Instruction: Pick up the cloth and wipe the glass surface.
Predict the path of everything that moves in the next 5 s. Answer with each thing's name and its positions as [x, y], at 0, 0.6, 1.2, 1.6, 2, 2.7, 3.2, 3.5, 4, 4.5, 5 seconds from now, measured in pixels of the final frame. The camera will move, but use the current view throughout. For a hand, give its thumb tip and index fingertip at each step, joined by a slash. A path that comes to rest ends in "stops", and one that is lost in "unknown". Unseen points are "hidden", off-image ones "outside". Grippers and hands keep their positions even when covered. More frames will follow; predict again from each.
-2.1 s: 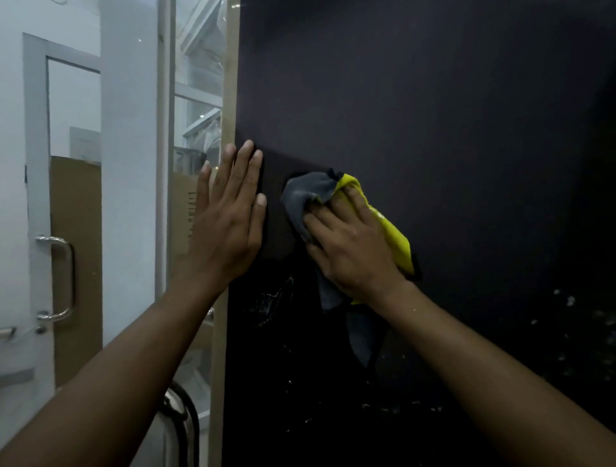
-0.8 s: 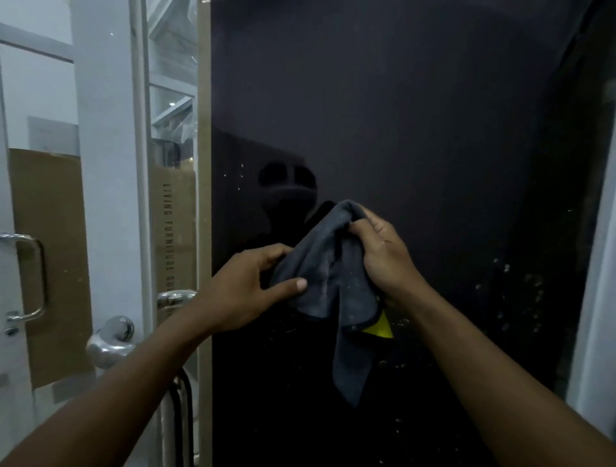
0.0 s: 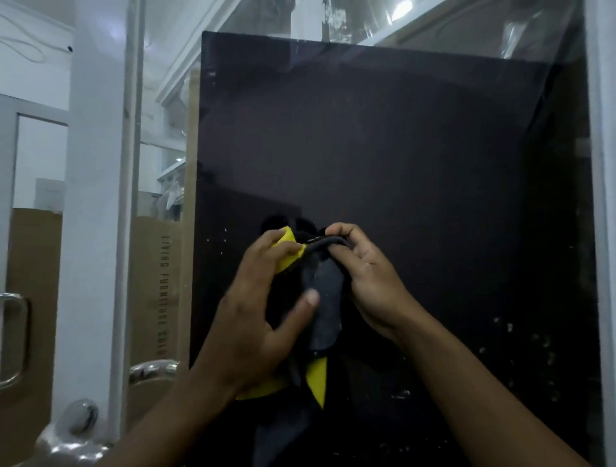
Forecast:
yellow and gray cloth: [303, 313] [231, 236] [329, 290] [296, 257] [286, 212] [386, 307] [352, 215] [436, 287] [434, 278] [444, 254] [486, 400]
left hand: [312, 292]/[300, 244] [240, 253]/[225, 204] [339, 321]/[339, 268] [280, 270]/[305, 230] [306, 232]/[295, 185] [388, 314]/[404, 278] [370, 227]/[360, 186] [454, 308]/[455, 260] [423, 286]/[440, 248] [456, 272]/[458, 228] [493, 426]/[528, 398]
right hand: [328, 242]/[326, 236] [356, 243]/[356, 242] [384, 273]/[381, 238] [391, 276]/[388, 241] [419, 277]/[421, 240] [460, 291]/[453, 255] [474, 292]/[467, 257] [504, 296]/[497, 260] [514, 300]/[508, 266] [528, 299]/[521, 265] [549, 309]/[544, 274]

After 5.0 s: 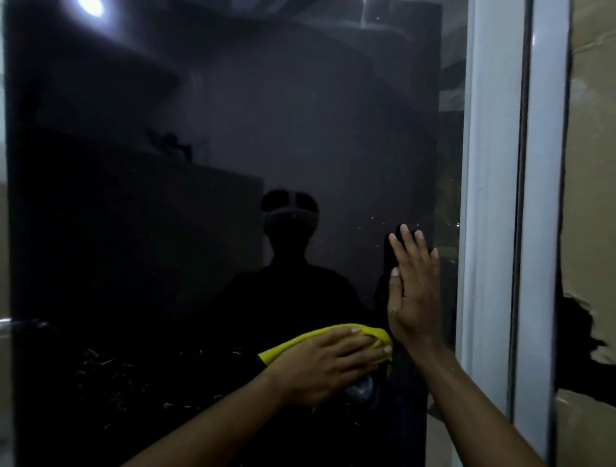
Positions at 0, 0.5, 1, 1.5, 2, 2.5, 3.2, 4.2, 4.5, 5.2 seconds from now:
yellow and gray cloth: [337, 356] [301, 195] [351, 225] [364, 318] [338, 306] [365, 206] [353, 363] [315, 396] [234, 325] [283, 407]
left hand: [338, 380]/[375, 354] [299, 214]/[306, 167] [363, 246]/[376, 205] [379, 347]/[405, 305] [365, 317]/[375, 286] [389, 202]/[390, 178] [372, 382]/[401, 358] [316, 413]/[341, 393] [228, 326]/[230, 299] [302, 412]/[310, 380]
right hand: [398, 268]/[396, 233] [400, 274]/[396, 238] [432, 284]/[433, 250] [432, 308]/[432, 275] [421, 314]/[426, 278] [424, 315]/[428, 279] [419, 326]/[422, 293] [362, 327]/[366, 291] [352, 322]/[356, 286] [359, 362]/[361, 328]

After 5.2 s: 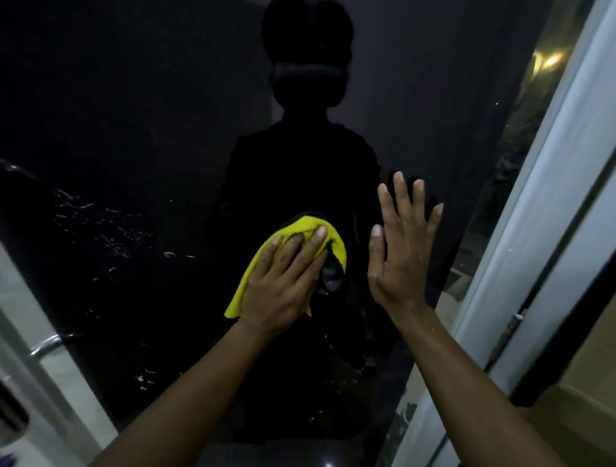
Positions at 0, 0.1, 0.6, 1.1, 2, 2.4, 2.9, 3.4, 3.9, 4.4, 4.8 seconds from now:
yellow and gray cloth: [294, 262] [303, 264] [376, 281] [382, 301] [308, 340] [281, 330] [217, 283] [197, 215] [167, 302] [161, 154] [117, 193]
left hand: [314, 268]/[324, 238] [321, 268]/[329, 237] [393, 285]/[401, 255] [396, 320]/[427, 292] [309, 358]/[334, 352] [271, 347]/[306, 334] [218, 291]/[217, 249] [41, 221]/outside [47, 221]/outside [38, 206]/outside [24, 207]/outside
right hand: [383, 222]/[392, 182] [393, 228]/[403, 191] [437, 283]/[450, 252] [438, 307]/[445, 268] [387, 316]/[394, 280] [317, 315]/[312, 281] [190, 299]/[232, 250] [195, 215]/[182, 171] [145, 307]/[114, 296] [167, 142]/[143, 111] [94, 209]/[78, 161]

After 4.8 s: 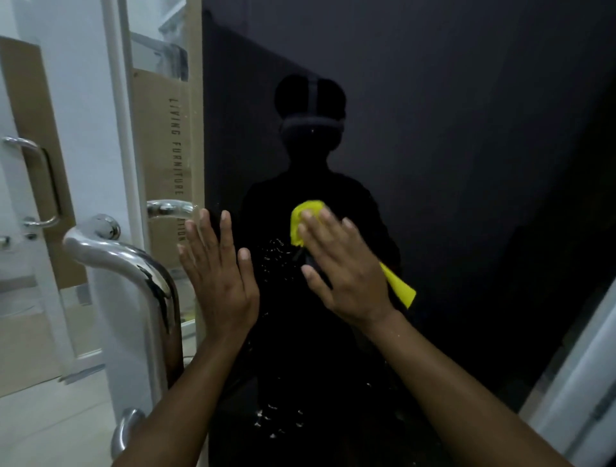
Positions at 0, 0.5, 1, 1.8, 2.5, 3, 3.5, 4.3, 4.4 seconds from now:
yellow and gray cloth: [332, 246] [311, 325] [288, 216] [302, 377] [296, 339] [292, 429] [293, 390] [299, 454] [302, 439]
left hand: [239, 249]/[217, 213] [227, 258]/[210, 221] [215, 271]/[197, 236] [219, 319]/[205, 286] [214, 365]/[201, 339] [213, 369]/[198, 346] [215, 373]/[199, 349] [218, 371]/[201, 347] [232, 372]/[217, 346]
right hand: [307, 257]/[307, 218] [289, 330]/[267, 317] [277, 210]/[251, 190] [282, 389]/[259, 378] [282, 334]/[258, 328] [274, 441]/[254, 432] [284, 384]/[265, 375] [281, 462]/[266, 451] [289, 436]/[273, 424]

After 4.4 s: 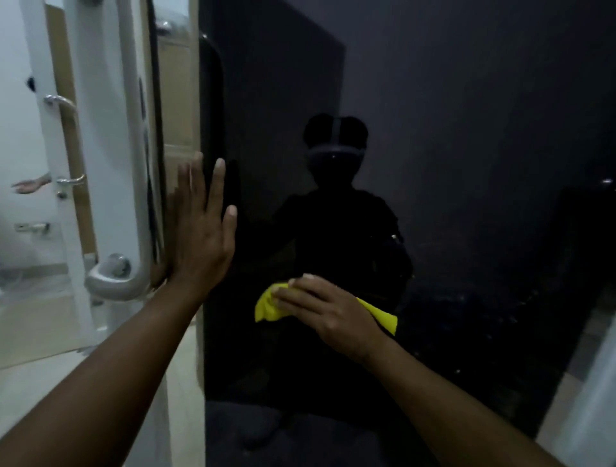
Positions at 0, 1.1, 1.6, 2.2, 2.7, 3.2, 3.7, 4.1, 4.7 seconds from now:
yellow and gray cloth: [313, 308] [458, 243] [403, 232] [537, 258] [560, 230] [581, 248] [577, 250] [436, 162] [379, 239]
left hand: [229, 204]/[210, 160] [316, 222]/[305, 176] [332, 223]/[323, 176] [407, 210]/[404, 164] [429, 210]/[434, 161] [447, 223]/[447, 177] [422, 241]/[418, 195] [327, 222]/[305, 179] [326, 229]/[313, 187]
right hand: [297, 302]/[278, 290] [459, 239]/[457, 209] [391, 223]/[391, 199] [538, 266]/[549, 231] [564, 236]/[572, 205] [579, 256]/[593, 224] [583, 261]/[596, 230] [431, 157]/[418, 133] [365, 226]/[352, 210]

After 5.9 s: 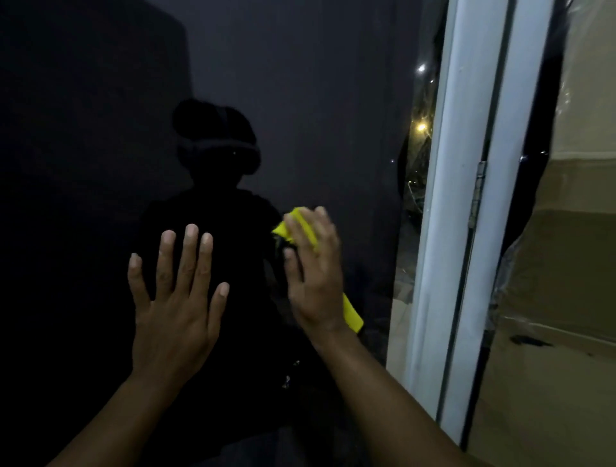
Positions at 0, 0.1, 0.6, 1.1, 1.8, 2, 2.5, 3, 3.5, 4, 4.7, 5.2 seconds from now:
yellow and gray cloth: [308, 250] [278, 263] [368, 222] [284, 344] [337, 332] [359, 331] [234, 308] [184, 334] [180, 300] [172, 444] [122, 466] [140, 453]
left hand: [219, 284]/[197, 235] [218, 285]/[196, 236] [217, 288]/[199, 240] [203, 285]/[185, 239] [225, 334]/[210, 291] [214, 343]/[198, 299] [151, 352]/[121, 310] [92, 358]/[64, 310] [41, 360]/[3, 313] [45, 374]/[8, 326] [72, 427]/[73, 379] [80, 413]/[97, 408]
right hand: [290, 245]/[292, 215] [261, 259]/[252, 230] [361, 225]/[374, 200] [235, 351]/[215, 345] [331, 331]/[331, 310] [351, 335]/[358, 315] [221, 302]/[222, 271] [173, 326]/[155, 307] [168, 295]/[147, 273] outside [137, 448]/[120, 440] [156, 376]/[146, 364]

